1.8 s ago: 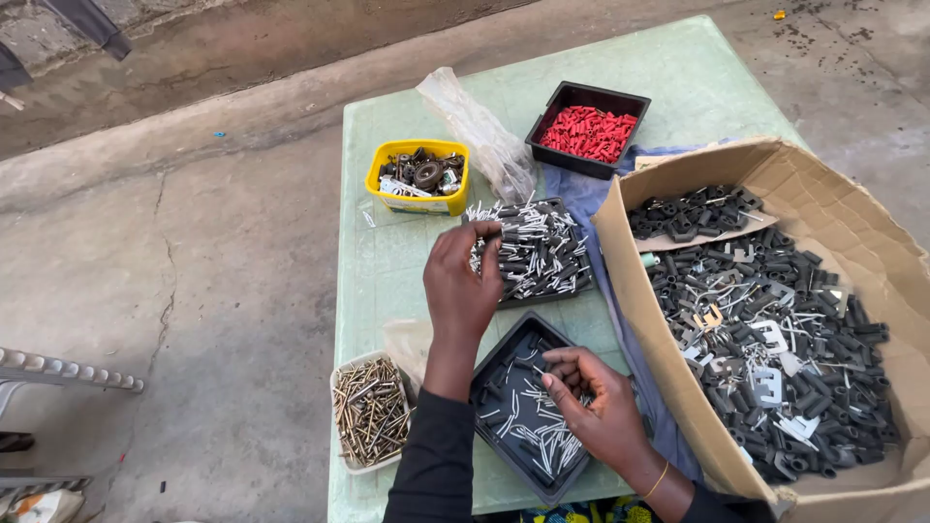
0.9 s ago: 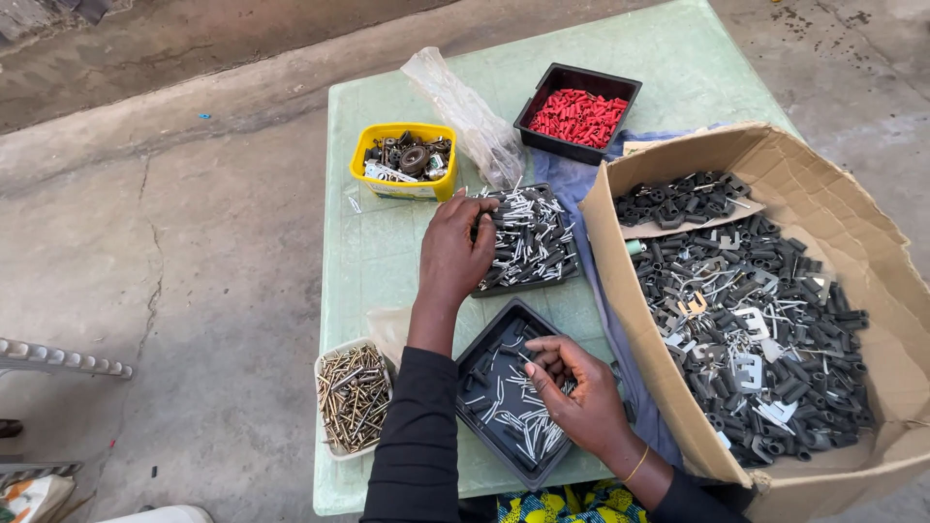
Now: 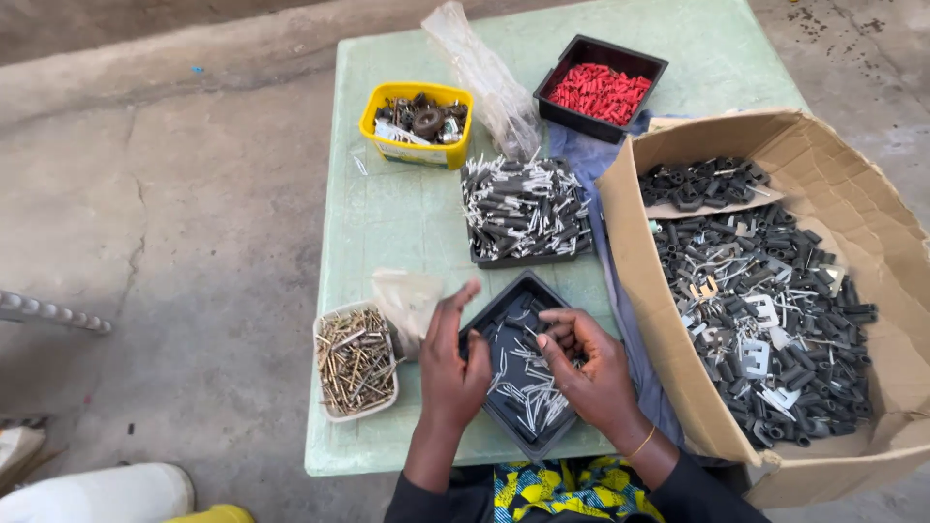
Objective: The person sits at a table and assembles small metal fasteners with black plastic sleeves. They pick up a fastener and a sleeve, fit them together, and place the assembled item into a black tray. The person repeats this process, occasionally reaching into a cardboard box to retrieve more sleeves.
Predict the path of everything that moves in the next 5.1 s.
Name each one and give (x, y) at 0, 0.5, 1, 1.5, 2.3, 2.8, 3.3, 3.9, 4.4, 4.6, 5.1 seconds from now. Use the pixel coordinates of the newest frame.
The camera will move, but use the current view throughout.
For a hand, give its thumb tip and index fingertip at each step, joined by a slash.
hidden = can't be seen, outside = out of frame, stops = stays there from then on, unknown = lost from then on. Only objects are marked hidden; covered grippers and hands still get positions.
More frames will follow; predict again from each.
black plastic sleeve: hidden hidden hidden (511, 308) (513, 322) (527, 336) (519, 317) (516, 304) (516, 309) stops
single silver metal pin: (530, 333) (567, 319) (562, 315) (551, 320) (531, 328) (545, 336) hidden hidden hidden hidden hidden
left hand: (472, 333)/(477, 285) (504, 352)/(524, 320) (529, 353)/(523, 343) (505, 316)/(509, 293) (519, 327)/(514, 314) (526, 339)/(523, 328) (515, 321)/(515, 306) (513, 312)/(510, 295) (517, 321)/(513, 304) (519, 327)/(517, 310) (518, 327)/(515, 314)
right hand: (543, 340)/(540, 319) (568, 314)/(571, 295) (565, 314)/(569, 294) (543, 355)/(542, 341) (548, 332)/(545, 323) (554, 338)/(541, 329) (557, 362)/(546, 348) (545, 377)/(539, 360) (526, 349)/(522, 341) stops

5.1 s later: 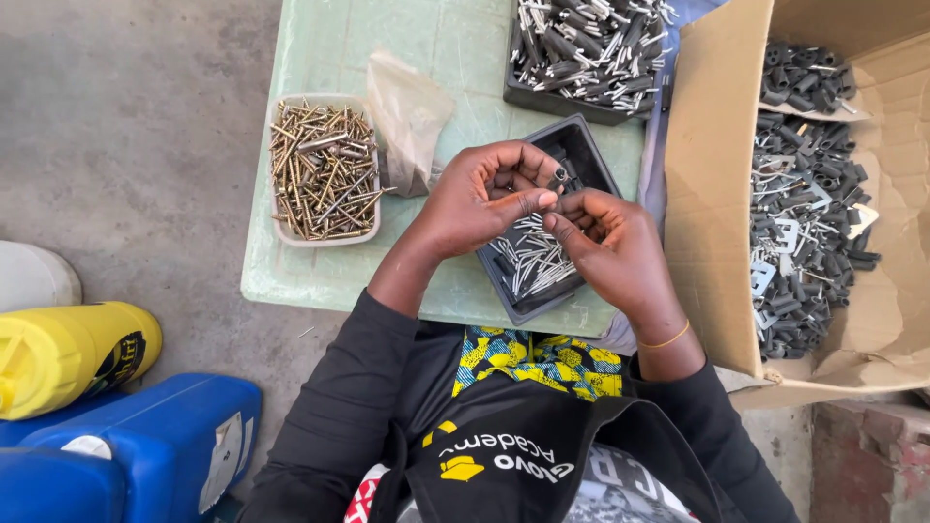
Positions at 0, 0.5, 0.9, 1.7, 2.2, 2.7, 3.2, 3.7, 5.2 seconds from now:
black plastic sleeve: (557, 179) (558, 179) (558, 175) (553, 167) (553, 167) (551, 167) (543, 159) (536, 149) hidden
left hand: (554, 195)/(553, 177) (555, 194)/(553, 174) (553, 192)/(551, 174) (552, 182)/(551, 166) (543, 183)/(551, 164) (544, 181)/(546, 164) (540, 174)/(540, 154) (537, 166)/(540, 152) (557, 206)/(555, 189)
right hand: (545, 217)/(544, 213) (548, 210)/(549, 198) (543, 214)/(544, 198) (610, 207)/(612, 190) (597, 250)/(572, 264) (589, 296)/(550, 294) (527, 247)/(530, 232) (532, 248)/(537, 240) (584, 283)/(574, 260)

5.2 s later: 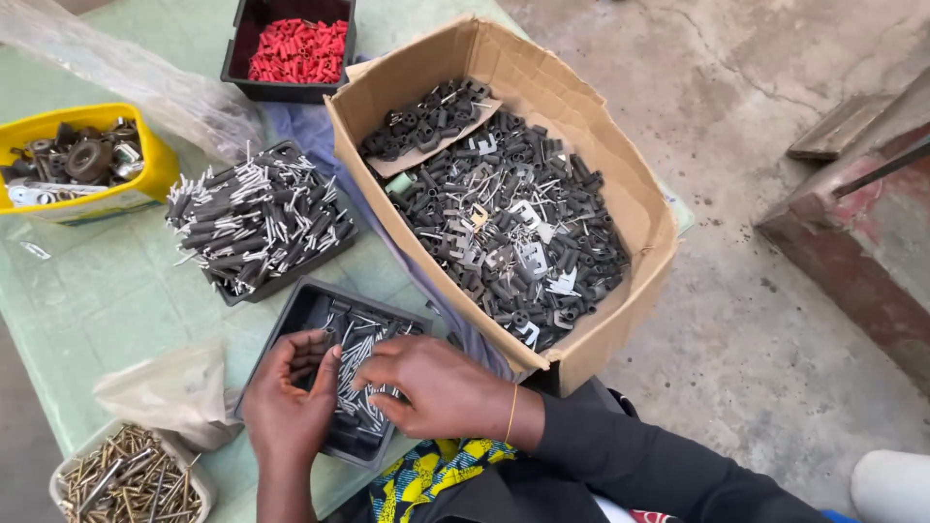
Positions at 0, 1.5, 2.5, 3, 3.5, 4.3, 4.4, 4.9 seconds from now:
bunch of silver metal pins: hidden hidden hidden (526, 144) (505, 176) (475, 193) (492, 178) (513, 158)
right hand: (378, 402)/(357, 392) (460, 189)/(460, 189) (458, 218)/(451, 223) (527, 125)/(537, 121) (503, 167)/(499, 160) (471, 182)/(475, 184) (487, 161)/(491, 162) (512, 136)/(511, 142)

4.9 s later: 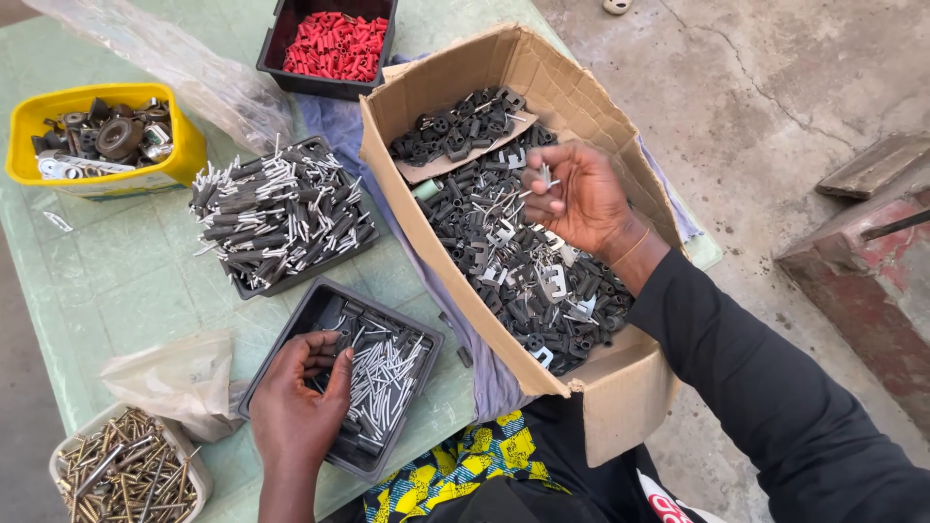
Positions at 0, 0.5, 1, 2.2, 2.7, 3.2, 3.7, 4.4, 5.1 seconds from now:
bunch of silver metal pins: (542, 182) (578, 162) (530, 201) (546, 195) (533, 191) (543, 191) (494, 139) (347, 331) (362, 348)
left hand: (343, 353)/(339, 342) (344, 353)/(339, 342) (345, 355)/(339, 345) (346, 354)/(340, 343) (344, 351)/(339, 342) (343, 351)/(337, 342) (338, 352)/(335, 341) (346, 359)/(330, 345) (370, 357)/(359, 352)
right hand: (543, 159)/(541, 166) (572, 128)/(567, 132) (524, 210)/(516, 207) (562, 214)/(531, 217) (530, 180)/(510, 168) (540, 165)/(521, 168) (498, 160)/(473, 126) (340, 330)/(323, 312) (354, 326)/(329, 318)

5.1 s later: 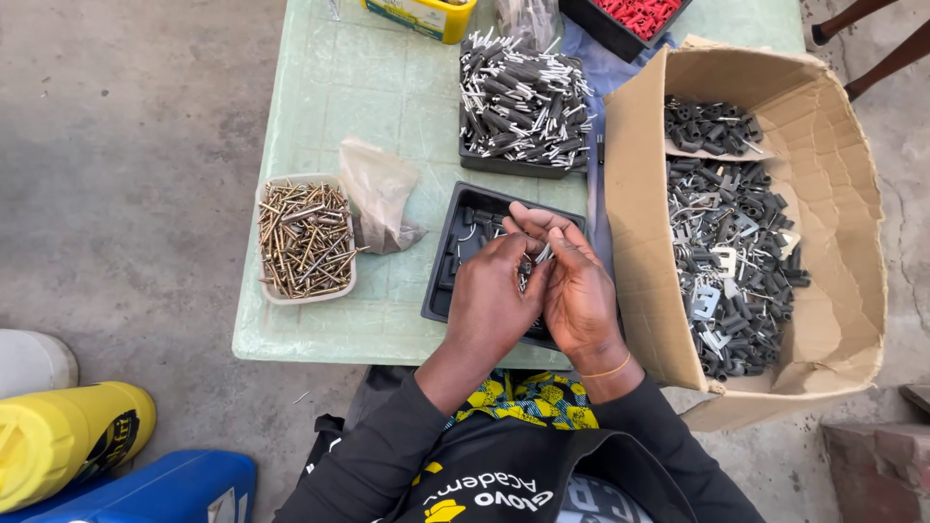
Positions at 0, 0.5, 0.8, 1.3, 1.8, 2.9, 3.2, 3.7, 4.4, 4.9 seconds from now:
black plastic sleeve: (523, 267) (510, 270) (492, 262) (481, 261) (474, 254) (484, 264) (480, 266) (481, 264) (502, 281) (505, 285)
bunch of silver metal pins: (545, 253) (546, 254) (538, 245) (526, 233) (517, 234) (521, 237) (525, 236) (524, 237) (535, 274) (532, 287)
left hand: (549, 263)/(541, 254) (541, 268)/(541, 264) (539, 258)/(533, 260) (537, 239)/(531, 230) (527, 235)/(521, 233) (536, 242)/(531, 243) (538, 244)/(532, 242) (537, 248)/(533, 245) (531, 284)/(532, 277) (523, 292)/(524, 287)
right hand: (553, 231)/(531, 213) (562, 229)/(533, 206) (562, 233)/(531, 211) (543, 244)/(533, 223) (531, 251)/(536, 234) (543, 251)/(531, 223) (540, 253)/(542, 239) (534, 254)/(538, 244) (533, 280)/(536, 264) (536, 295)/(525, 277)

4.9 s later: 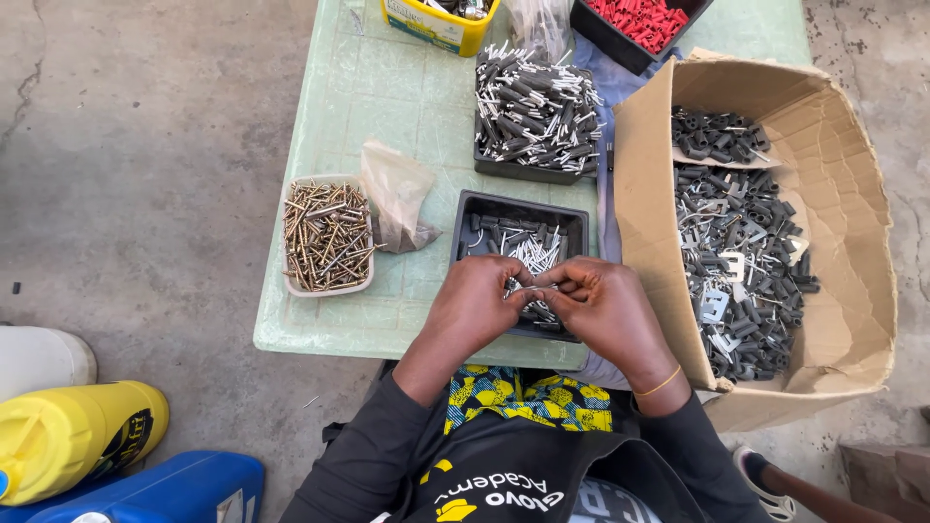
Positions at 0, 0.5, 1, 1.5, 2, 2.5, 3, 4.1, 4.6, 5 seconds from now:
black plastic sleeve: (513, 285) (512, 266) (526, 258) (525, 257) (531, 262) (536, 264) (535, 260) (526, 247) (526, 248) (526, 260)
bunch of silver metal pins: (539, 286) (546, 261) (553, 252) (553, 255) (555, 263) (558, 265) (554, 260) (559, 261) (550, 265) (549, 286)
left hand: (531, 291)/(532, 287) (518, 277)/(528, 253) (530, 264)/(539, 248) (531, 259)/(540, 245) (537, 263)/(548, 250) (541, 264)/(546, 250) (540, 262)/(541, 239) (529, 253)/(527, 228) (527, 253)/(528, 228) (530, 264)/(533, 236)
right hand: (543, 294)/(533, 277) (558, 265)/(557, 248) (565, 254)/(565, 240) (564, 256)/(561, 245) (568, 261)/(556, 247) (565, 262)/(554, 248) (558, 263)/(558, 247) (554, 265)/(557, 245) (564, 272)/(553, 255) (560, 313)/(564, 291)

